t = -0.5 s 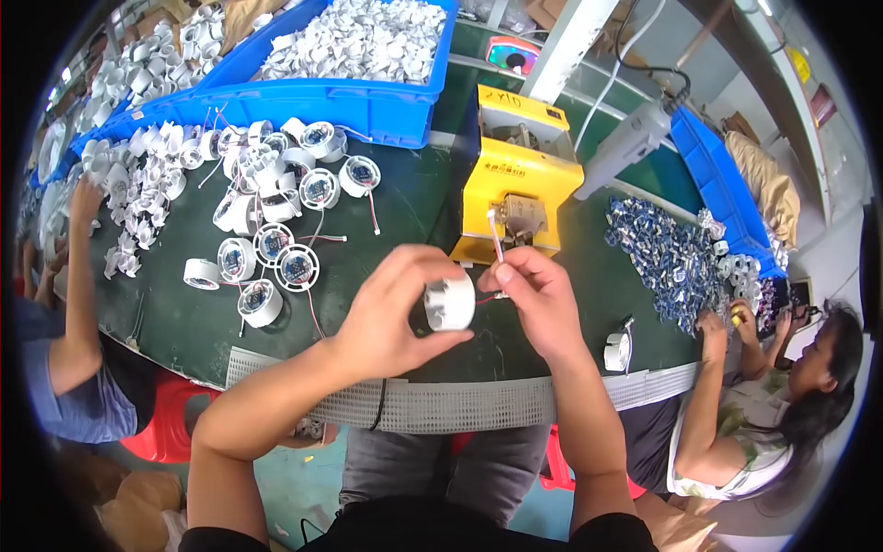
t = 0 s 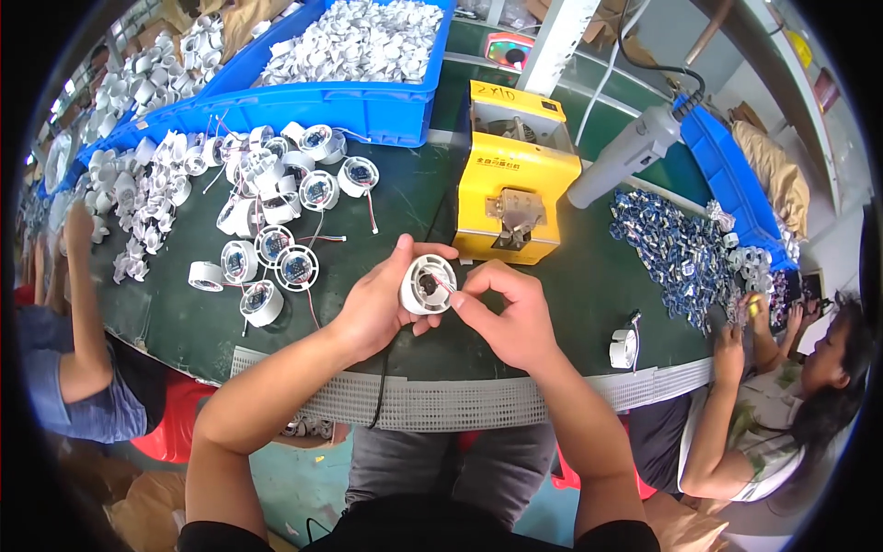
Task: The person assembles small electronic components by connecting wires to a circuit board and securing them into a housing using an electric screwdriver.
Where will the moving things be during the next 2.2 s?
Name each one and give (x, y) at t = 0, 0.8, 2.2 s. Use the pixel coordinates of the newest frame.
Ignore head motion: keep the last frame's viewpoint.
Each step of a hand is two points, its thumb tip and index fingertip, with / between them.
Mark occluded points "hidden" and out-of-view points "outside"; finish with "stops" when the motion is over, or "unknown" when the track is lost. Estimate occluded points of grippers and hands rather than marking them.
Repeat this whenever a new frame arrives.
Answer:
white round plastic housing: (429, 284) (426, 262) (456, 313)
small blue circuit board with wires: hidden (491, 263) (458, 315)
left hand: (404, 236)/(453, 257) (397, 230)/(432, 225) (462, 309)/(478, 288)
right hand: (457, 301)/(468, 302) (482, 276)/(487, 256) (586, 177)/(614, 168)

